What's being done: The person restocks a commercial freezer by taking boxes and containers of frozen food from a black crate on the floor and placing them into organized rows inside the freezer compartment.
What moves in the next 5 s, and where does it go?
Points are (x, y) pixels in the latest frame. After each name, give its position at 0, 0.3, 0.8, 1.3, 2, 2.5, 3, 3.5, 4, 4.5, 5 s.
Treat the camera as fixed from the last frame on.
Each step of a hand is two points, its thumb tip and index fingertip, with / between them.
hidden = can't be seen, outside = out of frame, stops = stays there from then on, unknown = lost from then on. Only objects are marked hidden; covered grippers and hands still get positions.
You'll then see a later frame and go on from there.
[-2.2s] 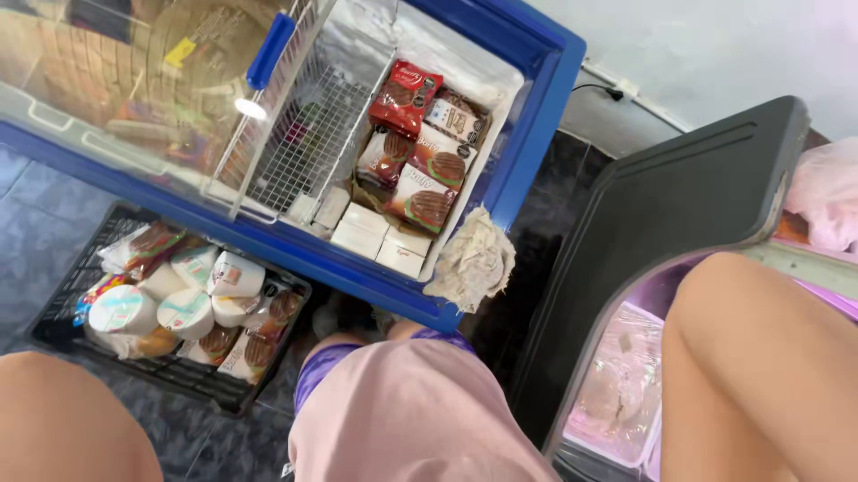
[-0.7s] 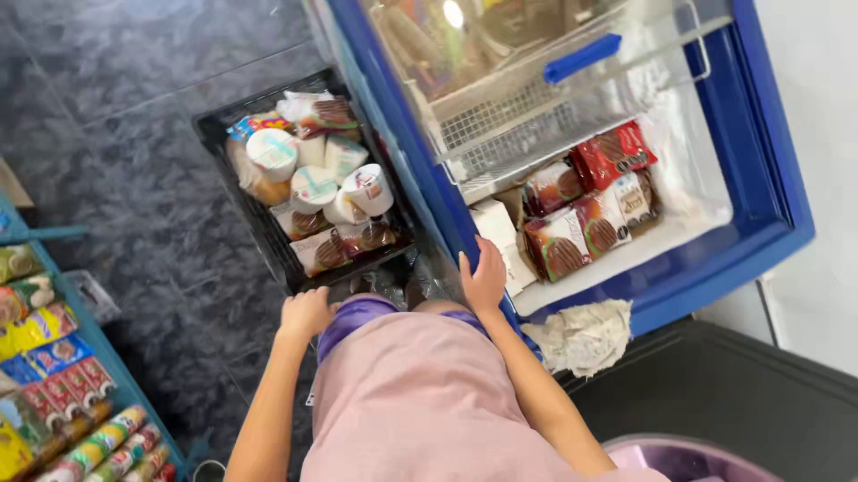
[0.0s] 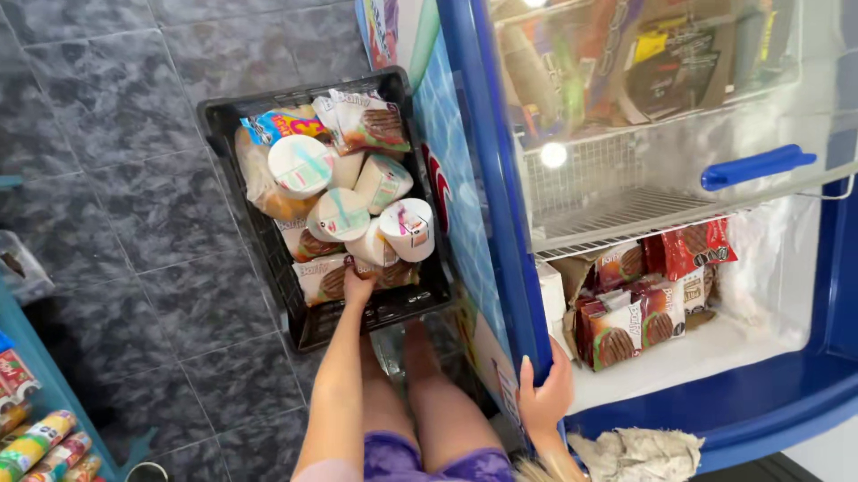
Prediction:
small Barfy burger packet: (389, 273) (397, 277) (401, 285) (412, 328) (582, 385) (601, 409) (640, 309) (643, 273) (651, 275) (646, 271) (643, 267)
left hand: (385, 277)/(363, 268) (393, 277)/(357, 266) (395, 286)/(396, 287) (407, 345)/(396, 334) (559, 408)/(551, 367) (611, 406)/(607, 350) (569, 322)/(566, 319) (566, 316)/(563, 318) (567, 311)/(563, 313) (564, 312)/(561, 314) (559, 308)/(554, 310)
right hand: (531, 369)/(551, 348) (530, 368)/(551, 347) (526, 367)/(550, 345) (521, 362)/(551, 345) (546, 419)/(581, 402) (581, 409)/(588, 376) (660, 317)/(631, 319) (655, 272)/(647, 288) (621, 265)/(642, 248) (604, 265)/(628, 247) (600, 270)/(634, 251)

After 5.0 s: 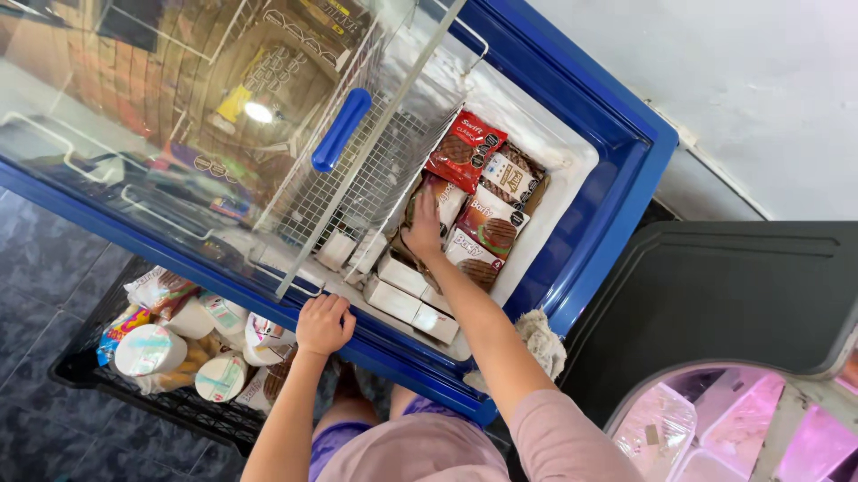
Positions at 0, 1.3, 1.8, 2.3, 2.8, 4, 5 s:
Barfy burger four-pack: (265, 384) (265, 384) (265, 384) (271, 388) (279, 385) (259, 437) (374, 369)
left hand: (350, 312)/(351, 315) (312, 457)/(292, 454) (276, 419)/(273, 418) (259, 396)/(248, 385) (276, 398)/(271, 383) (255, 479)/(247, 446) (348, 410)/(323, 372)
right hand: (409, 236)/(422, 200) (327, 351)/(315, 322) (327, 347)/(312, 322) (329, 341)/(313, 320) (329, 341)/(315, 321) (307, 389)/(296, 371) (374, 385)/(376, 361)

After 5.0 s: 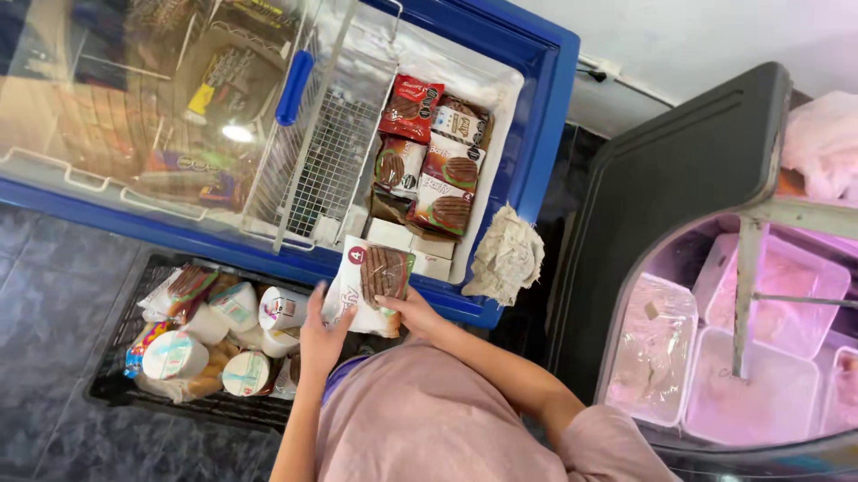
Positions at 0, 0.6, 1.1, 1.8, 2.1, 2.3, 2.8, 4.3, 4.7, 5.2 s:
Barfy burger four-pack: (371, 285) (402, 225) (404, 163) stops
left hand: (353, 312)/(325, 289) (364, 269)/(349, 258) (358, 253)/(362, 253) (357, 254)/(359, 257) (356, 253)/(360, 255) (358, 255)/(361, 254) (357, 255)/(360, 256) (360, 250)/(356, 251) (364, 287)/(352, 267) (318, 390)/(308, 383)
right hand: (376, 305)/(374, 288) (406, 234)/(421, 224) (410, 159)/(424, 166) (372, 171)/(368, 144) (380, 182)/(373, 156) (380, 182)/(374, 159) (388, 188)/(392, 146) (361, 229)/(374, 195) (374, 291)/(367, 263) (372, 295)/(361, 265)

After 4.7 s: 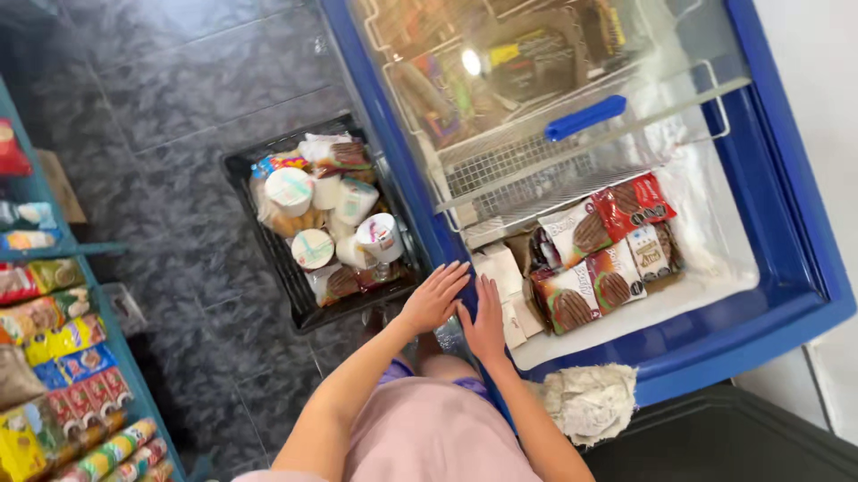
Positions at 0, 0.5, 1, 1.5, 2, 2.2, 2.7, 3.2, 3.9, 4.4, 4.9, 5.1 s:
Barfy burger four-pack: (335, 283) (335, 283) (335, 283) (341, 288) (340, 287) (340, 289) (340, 288) (340, 285) (441, 297) (494, 321) (536, 283) (549, 276)
left hand: (462, 304)/(472, 281) (343, 315)/(342, 302) (330, 291)/(329, 277) (346, 290)/(339, 276) (346, 292)/(339, 277) (347, 289)/(342, 283) (341, 288)/(342, 287) (333, 302)/(326, 294) (433, 320)/(429, 287) (489, 329)/(477, 304) (494, 295)/(497, 278) (508, 299)/(514, 288)
right hand: (461, 309)/(478, 283) (456, 310)/(474, 282) (472, 315)/(500, 290) (466, 309)/(503, 291) (463, 313)/(497, 292) (461, 310)/(495, 290) (476, 316)/(508, 294) (467, 312)/(488, 287) (456, 310)/(474, 284) (503, 334)/(522, 323) (548, 295)/(529, 295) (560, 285)/(548, 284)

